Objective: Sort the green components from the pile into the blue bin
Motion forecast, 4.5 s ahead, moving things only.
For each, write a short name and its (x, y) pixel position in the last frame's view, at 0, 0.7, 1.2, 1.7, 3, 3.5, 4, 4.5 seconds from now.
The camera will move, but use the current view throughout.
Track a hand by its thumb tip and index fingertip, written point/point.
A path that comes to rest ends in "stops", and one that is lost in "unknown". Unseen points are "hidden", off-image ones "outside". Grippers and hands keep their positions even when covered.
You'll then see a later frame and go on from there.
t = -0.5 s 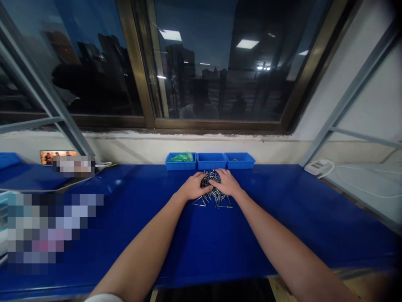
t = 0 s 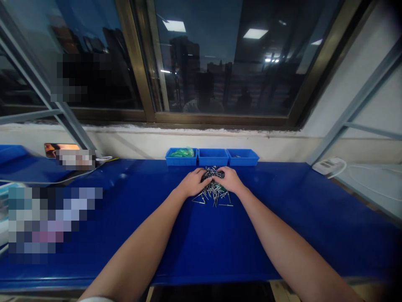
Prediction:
thin metal pin: hidden (215, 168) (212, 167) (211, 169) (231, 155) hidden hidden hidden
left hand: (211, 179)/(209, 173) (213, 177)/(214, 168) (210, 173)/(213, 173) (207, 171)/(209, 172) (211, 175)/(207, 168) (214, 182)/(209, 172) (213, 177)/(211, 171) (210, 173)/(210, 173)
right hand: (213, 177)/(216, 171) (212, 172)/(214, 161) (214, 170)/(214, 163) (214, 169)/(215, 170) (227, 167)/(231, 155) (213, 177)/(213, 175) (217, 170)/(216, 170) (215, 169)/(216, 174)

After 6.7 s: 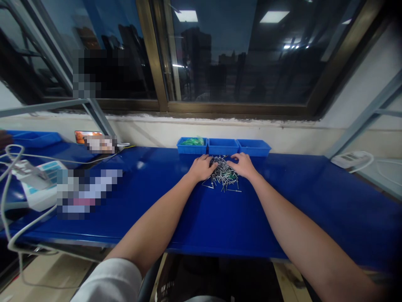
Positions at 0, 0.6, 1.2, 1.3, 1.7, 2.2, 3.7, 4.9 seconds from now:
left hand: (218, 164)/(214, 159) (219, 166)/(214, 160) (220, 163)/(216, 160) (220, 163)/(218, 160) (222, 165)/(223, 163) (220, 159)/(220, 162) (215, 161)/(213, 155) (223, 166)/(221, 161)
right hand: (228, 161)/(230, 158) (225, 163)/(226, 159) (227, 157)/(228, 156) (226, 156)/(228, 156) (225, 154)/(229, 156) (225, 156)/(229, 154) (227, 161)/(230, 157) (227, 164)/(228, 164)

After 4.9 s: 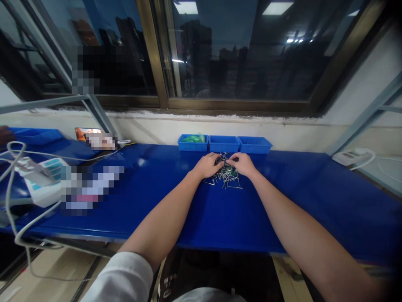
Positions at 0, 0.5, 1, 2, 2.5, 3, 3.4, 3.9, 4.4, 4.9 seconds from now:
thin metal pin: hidden hidden hidden hidden hidden (227, 158) (230, 154) (226, 154) (224, 154) (229, 150)
left hand: (224, 163)/(222, 157) (224, 159)/(224, 159) (221, 157)/(220, 158) (217, 158)/(216, 154) (220, 161)/(219, 160) (220, 162)/(220, 161) (220, 161)/(219, 157) (223, 159)/(223, 158) stops
right hand: (227, 161)/(229, 161) (230, 151)/(230, 157) (226, 154)/(226, 154) (237, 154)/(246, 142) (225, 161)/(227, 160) (227, 161)/(225, 160) (233, 154)/(230, 152) (229, 152)/(228, 152) (227, 153)/(226, 154) (233, 151)/(231, 149)

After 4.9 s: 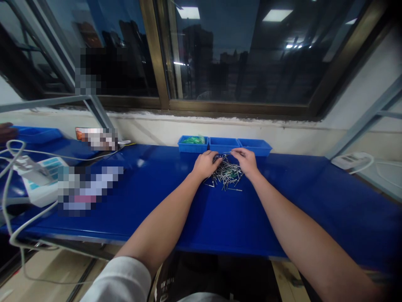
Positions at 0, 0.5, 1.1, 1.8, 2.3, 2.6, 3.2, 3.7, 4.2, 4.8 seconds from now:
thin metal pin: hidden hidden hidden hidden (226, 157) (222, 157) (223, 155) (241, 148) hidden hidden
left hand: (221, 159)/(219, 154) (215, 159)/(213, 154) (217, 161)/(214, 157) (219, 162)/(216, 159) (220, 160)/(220, 154) (221, 159)/(221, 161) (220, 158)/(219, 163) (217, 156)/(218, 154) (215, 158)/(217, 155) (216, 160)/(217, 158)
right hand: (232, 153)/(231, 152) (247, 153)/(250, 145) (245, 156)/(245, 150) (241, 164)/(234, 161) (231, 159)/(225, 158) (227, 159)/(221, 159) (225, 158)/(225, 156) (241, 151)/(242, 145) (242, 159)/(246, 145) (239, 166)/(237, 164)

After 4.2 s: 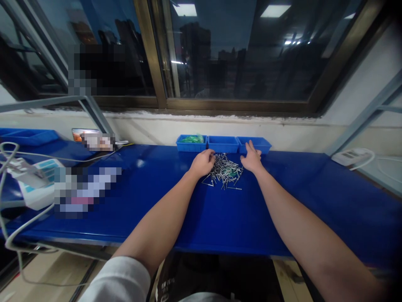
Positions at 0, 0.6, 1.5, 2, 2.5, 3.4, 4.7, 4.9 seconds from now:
thin metal pin: hidden hidden (231, 161) (230, 155) (225, 155) (241, 142) hidden hidden
left hand: (214, 157)/(216, 153) (215, 159)/(216, 157) (216, 159)/(217, 157) (218, 158)/(218, 153) (222, 159)/(222, 160) (217, 154)/(211, 148) (219, 158)/(213, 154) (219, 158)/(213, 154)
right hand: (241, 157)/(245, 143) (239, 164)/(237, 163) (232, 162)/(232, 164) (233, 151)/(233, 160) (228, 151)/(229, 159) (242, 152)/(243, 143) (236, 165)/(239, 163) (237, 165)/(237, 163)

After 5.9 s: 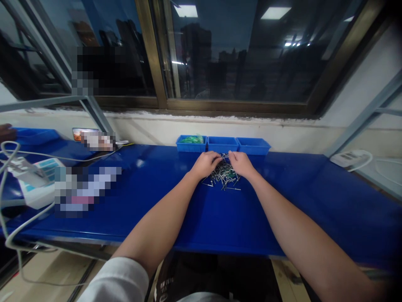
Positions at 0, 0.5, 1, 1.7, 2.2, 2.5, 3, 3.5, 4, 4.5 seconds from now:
thin metal pin: (225, 156) (222, 155) (235, 146) hidden hidden hidden hidden hidden hidden hidden
thin metal pin: hidden hidden hidden hidden hidden (231, 162) (229, 156) (223, 156) (236, 146) hidden
left hand: (222, 158)/(223, 160) (220, 157)/(220, 159) (219, 156)/(216, 149) (218, 160)/(217, 154) (218, 161)/(216, 157) (220, 165)/(217, 159) (220, 163)/(219, 158) (221, 159)/(221, 163) (219, 159)/(217, 153) (218, 161)/(215, 156)
right hand: (228, 151)/(231, 163) (225, 155)/(225, 157) (239, 146)/(236, 147) (243, 147)/(245, 143) (237, 155)/(240, 151) (232, 163)/(232, 163) (231, 156)/(230, 160) (225, 155)/(226, 160) (238, 150)/(239, 146) (246, 150)/(249, 142)

